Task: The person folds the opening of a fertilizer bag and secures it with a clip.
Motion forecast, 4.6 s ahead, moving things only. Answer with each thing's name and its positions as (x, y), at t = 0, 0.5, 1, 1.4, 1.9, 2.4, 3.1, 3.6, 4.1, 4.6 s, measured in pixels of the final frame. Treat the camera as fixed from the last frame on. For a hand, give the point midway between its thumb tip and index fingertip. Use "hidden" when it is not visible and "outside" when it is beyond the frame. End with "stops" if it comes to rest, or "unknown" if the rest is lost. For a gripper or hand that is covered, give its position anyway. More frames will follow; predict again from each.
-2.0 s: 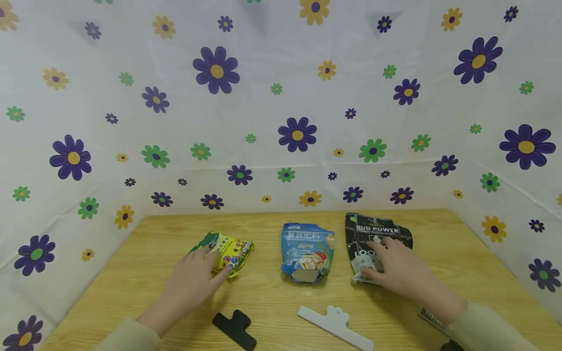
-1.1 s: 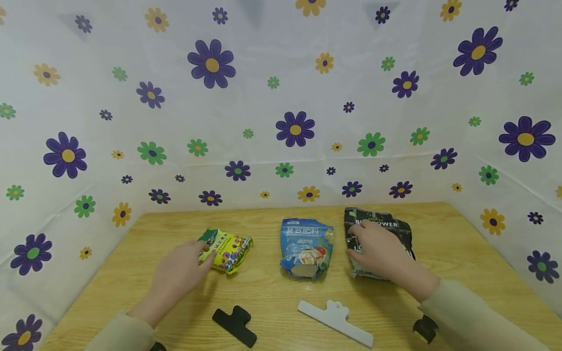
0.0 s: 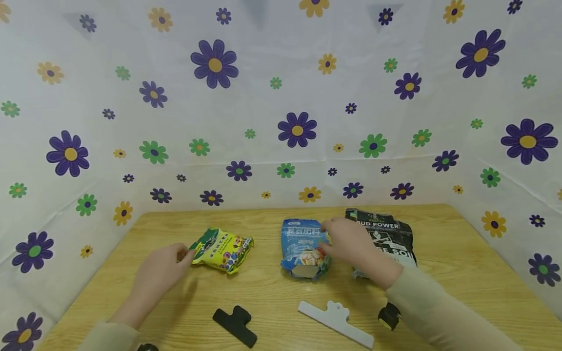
left hand: (190, 251) (186, 251) (185, 255) (186, 256) (185, 254) (189, 255) (192, 255) (195, 259) (200, 260) (204, 256)
right hand: (310, 236) (301, 235) (289, 232) (281, 230) (273, 229) (261, 225) (250, 228) (242, 237) (239, 240) (236, 236)

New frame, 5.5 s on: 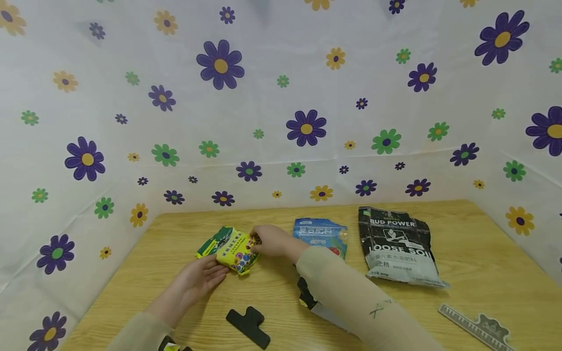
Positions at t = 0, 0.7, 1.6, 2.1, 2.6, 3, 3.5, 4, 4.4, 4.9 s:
left hand: (212, 251) (215, 249) (212, 243) (214, 239) stops

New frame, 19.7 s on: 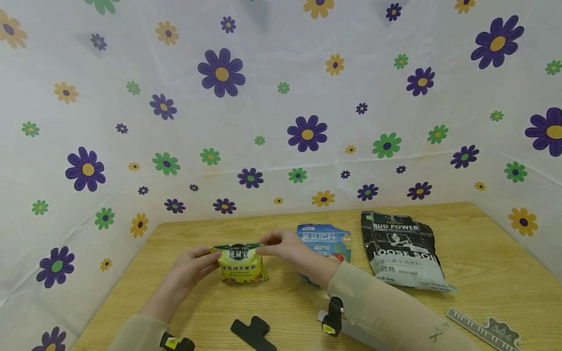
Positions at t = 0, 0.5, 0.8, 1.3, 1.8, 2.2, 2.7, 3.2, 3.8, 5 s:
right hand: (250, 243) (252, 244) (252, 244) (255, 243) (257, 244) (259, 247) (260, 251) (257, 257) (254, 265) (251, 285)

